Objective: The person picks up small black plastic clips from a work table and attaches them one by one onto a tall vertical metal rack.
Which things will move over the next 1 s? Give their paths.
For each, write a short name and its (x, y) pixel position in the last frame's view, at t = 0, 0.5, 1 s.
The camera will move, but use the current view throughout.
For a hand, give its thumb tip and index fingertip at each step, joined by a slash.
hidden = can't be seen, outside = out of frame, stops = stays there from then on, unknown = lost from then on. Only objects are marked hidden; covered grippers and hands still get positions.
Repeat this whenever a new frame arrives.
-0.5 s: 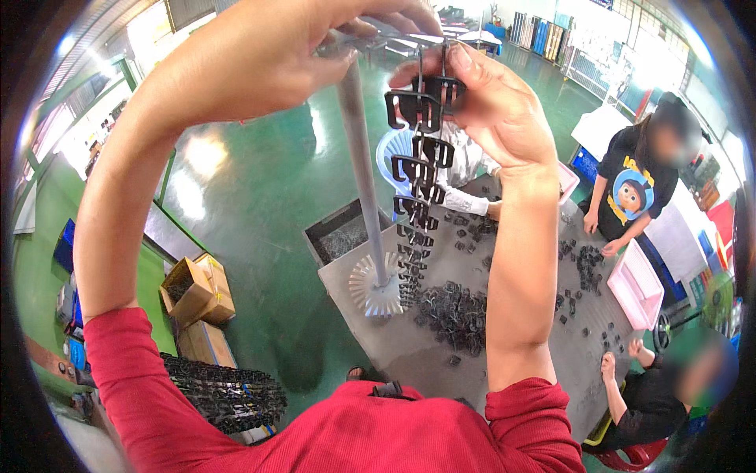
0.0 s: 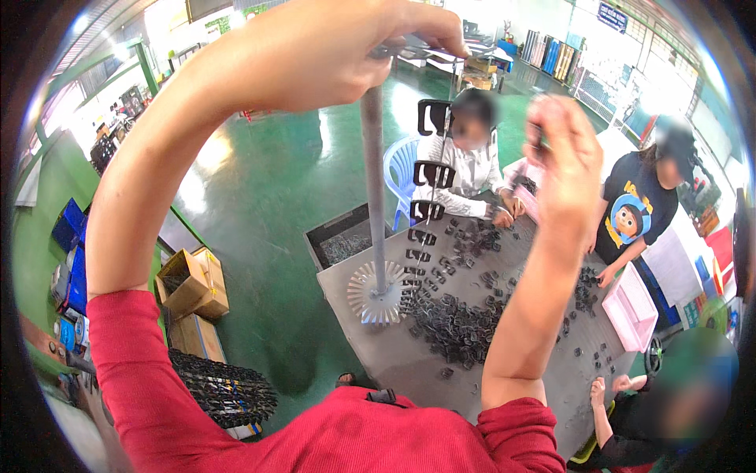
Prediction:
tall metal rack with black clips: (377, 189) (374, 195) (349, 203)
left hand: (388, 64)/(455, 50) (400, 65)/(497, 36) (382, 75)/(462, 66)
right hand: (550, 105)/(534, 110) (575, 179)/(572, 181) (511, 79)/(489, 127)

